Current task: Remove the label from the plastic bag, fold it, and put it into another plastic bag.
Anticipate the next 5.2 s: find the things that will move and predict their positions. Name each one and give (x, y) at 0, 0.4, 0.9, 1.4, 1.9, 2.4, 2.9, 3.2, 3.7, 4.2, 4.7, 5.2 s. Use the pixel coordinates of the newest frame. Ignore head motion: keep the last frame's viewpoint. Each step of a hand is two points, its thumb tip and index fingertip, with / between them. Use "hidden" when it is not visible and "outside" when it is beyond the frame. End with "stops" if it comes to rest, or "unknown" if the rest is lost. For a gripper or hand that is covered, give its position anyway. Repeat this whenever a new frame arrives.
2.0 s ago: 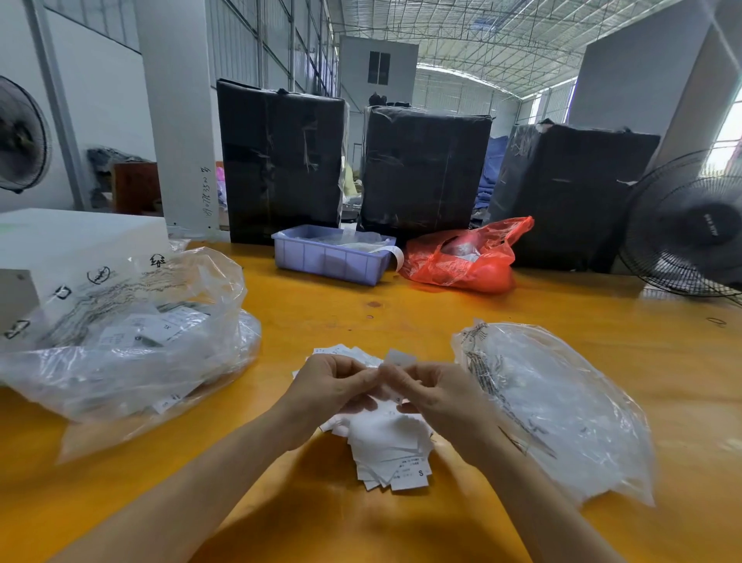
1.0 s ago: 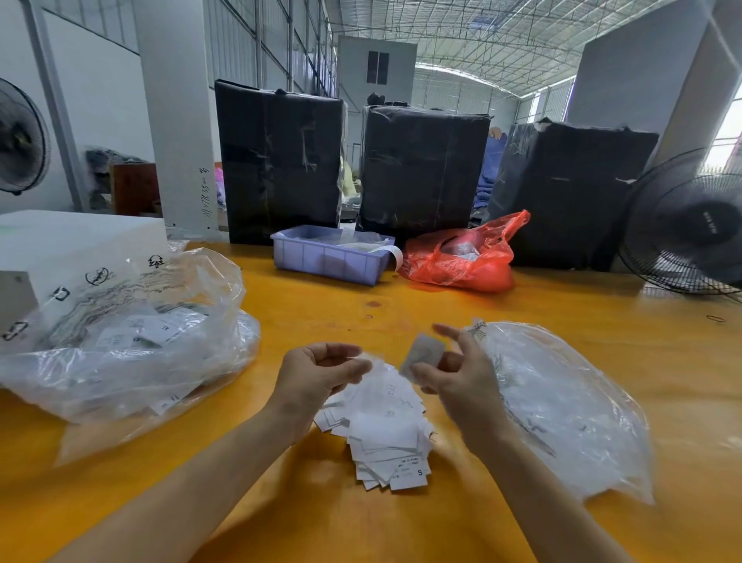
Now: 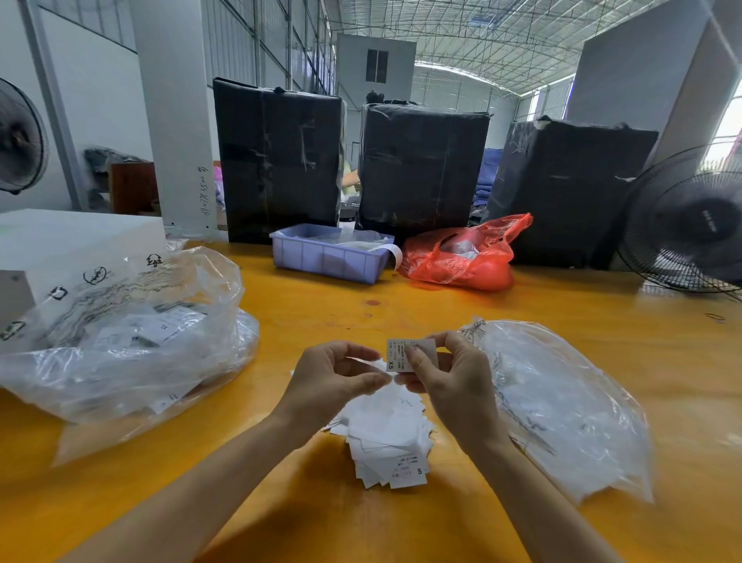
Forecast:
white printed paper label: (410, 354) (411, 353) (396, 371) (411, 354) (395, 373) (378, 397) (359, 390) (369, 396) (378, 386) hidden hidden hidden
small clear plastic sleeve: hidden hidden hidden hidden hidden (376, 392) (361, 387) (372, 389) (383, 376) hidden hidden hidden
left hand: (390, 380)/(381, 358) (387, 379)/(380, 356) (382, 372)/(375, 355) (386, 380)/(370, 354) (382, 375)/(371, 355) (379, 372)/(379, 373) (364, 355)/(363, 362) (369, 356)/(369, 369) (380, 380)/(376, 382) (99, 311)/(102, 318) (182, 292)/(186, 274) (348, 384)/(369, 366)
right hand: (406, 347)/(413, 349) (405, 346)/(413, 346) (393, 362)/(400, 365) (407, 348)/(415, 348) (392, 367)/(398, 368) (390, 379)/(379, 377) (358, 395)/(362, 369) (386, 382)/(382, 378) (402, 368)/(409, 354) (510, 362)/(520, 368) (535, 379)/(520, 369) (509, 365)/(517, 373)

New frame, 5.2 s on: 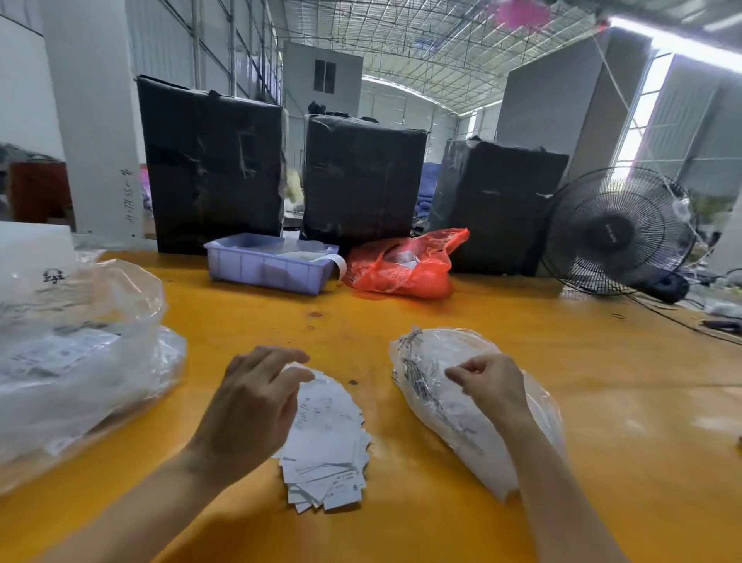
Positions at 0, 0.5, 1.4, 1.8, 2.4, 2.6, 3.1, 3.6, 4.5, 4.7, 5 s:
small clear plastic sleeve: hidden hidden (412, 326) (317, 390) (320, 384) (324, 375) (278, 371) (273, 369) hidden hidden hidden
left hand: (283, 402)/(304, 383) (294, 411)/(308, 391) (323, 396)/(325, 387) (316, 378)/(315, 388) (326, 412)/(322, 382) (311, 399)/(311, 391) (272, 355)/(269, 357) (271, 354)/(268, 360) (297, 378)/(295, 383) (310, 385)/(305, 392) (316, 394)/(308, 398)
right hand: (444, 371)/(451, 379) (434, 384)/(444, 392) (406, 344)/(405, 336) (311, 407)/(312, 392) (316, 395)/(325, 374) (330, 379)/(339, 360) (301, 461)/(306, 421) (308, 467)/(308, 432) (353, 390)/(331, 384) (352, 383)/(332, 380) (339, 382)/(355, 343)

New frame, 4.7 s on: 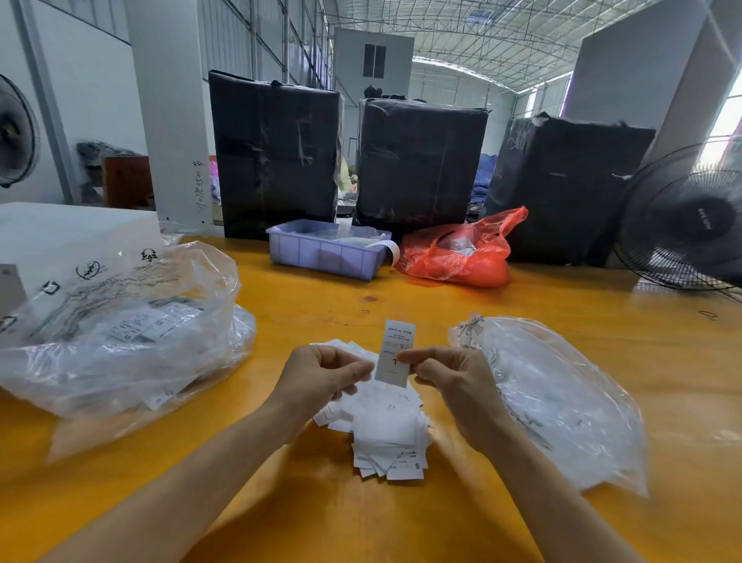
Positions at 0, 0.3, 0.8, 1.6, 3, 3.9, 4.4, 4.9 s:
white printed paper label: (395, 353) (399, 353) (411, 353) (404, 362) (412, 363) (398, 394) (413, 375) (409, 382)
left hand: (372, 365)/(368, 371) (378, 373)/(370, 377) (392, 387)/(376, 384) (389, 375)/(381, 381) (377, 380)/(366, 365) (379, 381)/(374, 369) (375, 377)/(363, 361) (379, 379)/(368, 362)
right hand: (413, 366)/(395, 361) (401, 363)/(417, 327) (398, 355)/(400, 356) (391, 361)/(394, 368) (400, 365)/(401, 365) (383, 397)/(388, 394) (401, 360)/(405, 378) (395, 369)/(402, 383)

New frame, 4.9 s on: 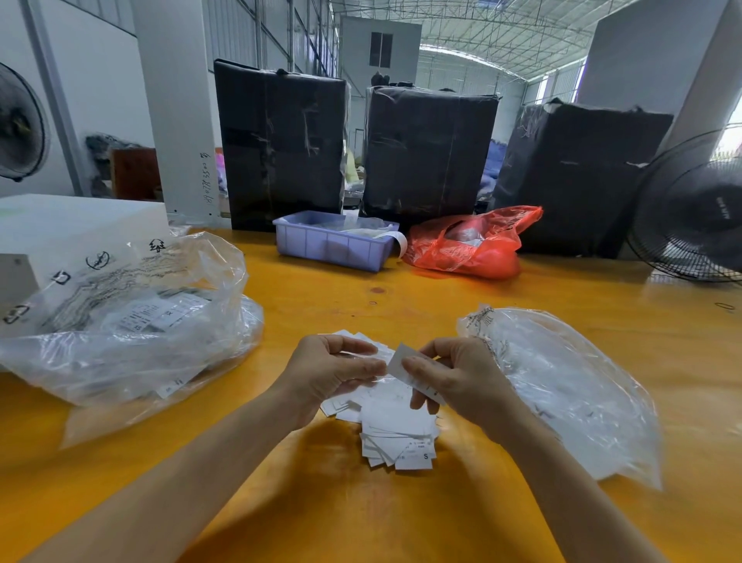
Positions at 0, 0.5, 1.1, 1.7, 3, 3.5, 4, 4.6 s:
white printed paper label: (417, 373) (406, 389) (403, 395) (387, 369) (389, 373) (289, 268) hidden hidden
small clear plastic sleeve: hidden hidden hidden (387, 366) (386, 369) (289, 268) hidden hidden
left hand: (387, 369)/(376, 352) (391, 368)/(383, 356) (400, 375)/(384, 368) (393, 360)/(379, 343) (385, 341)/(384, 355) (272, 268)/(269, 278) (93, 311)/(85, 306) (350, 369)/(362, 358)
right hand: (403, 359)/(410, 374) (388, 383)/(395, 384) (382, 399)/(393, 354) (400, 357)/(394, 338) (399, 362)/(403, 342) (470, 324)/(468, 311) (512, 371)/(527, 352) (541, 334)/(537, 330)

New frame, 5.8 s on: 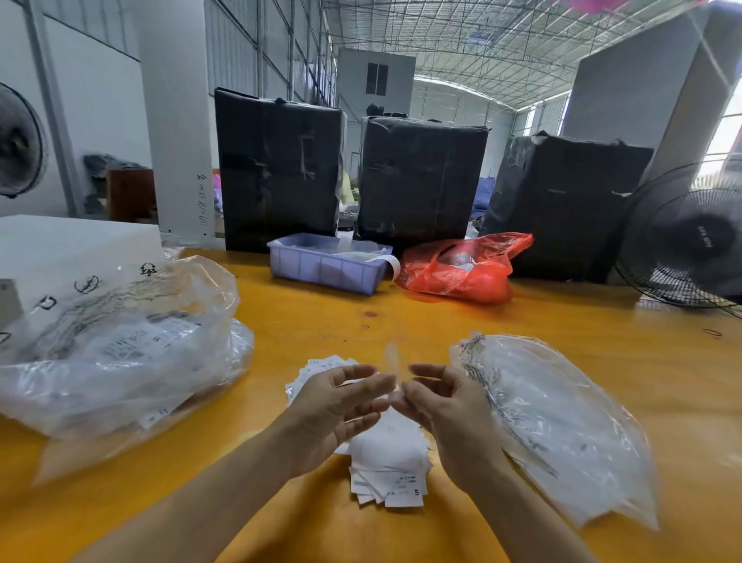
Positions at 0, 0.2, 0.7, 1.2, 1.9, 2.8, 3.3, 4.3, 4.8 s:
white printed paper label: hidden hidden hidden (411, 420) (403, 392) (417, 364) (420, 363) (412, 372) (407, 384)
small clear plastic sleeve: (392, 366) (377, 375) (346, 365) (351, 367) hidden hidden hidden hidden hidden
left hand: (393, 379)/(384, 369) (372, 369)/(373, 371) (337, 355)/(332, 355) (342, 365)/(341, 367) (355, 373)/(358, 384) (370, 384)/(370, 389) (387, 397)/(386, 400) (391, 394)/(391, 401) (384, 380)/(391, 397)
right hand: (401, 382)/(407, 367) (388, 392)/(393, 377) (369, 469)/(376, 406) (403, 413)/(416, 407) (395, 401)/(394, 387) (418, 370)/(431, 344) (419, 352)/(419, 350) (411, 361)/(411, 361) (406, 375)/(406, 378)

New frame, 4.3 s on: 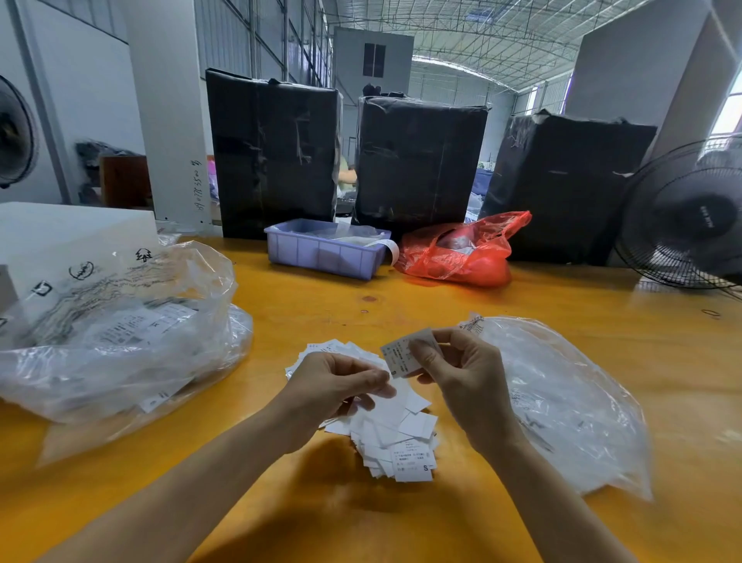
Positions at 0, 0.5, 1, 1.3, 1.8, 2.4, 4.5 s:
white printed paper label: (410, 353) (405, 365) (394, 380) (411, 359) (403, 368) (384, 393) hidden
left hand: (389, 375)/(390, 381) (382, 361)/(390, 377) (374, 354)/(379, 374) (375, 368)/(376, 370) (372, 365)/(372, 364) (382, 365)/(383, 383) (138, 299)/(120, 282)
right hand: (410, 342)/(409, 341) (404, 356)/(405, 359) (390, 370)/(401, 379) (405, 357)/(413, 356) (394, 371)/(410, 364) (384, 388)/(379, 372) (521, 376)/(517, 377)

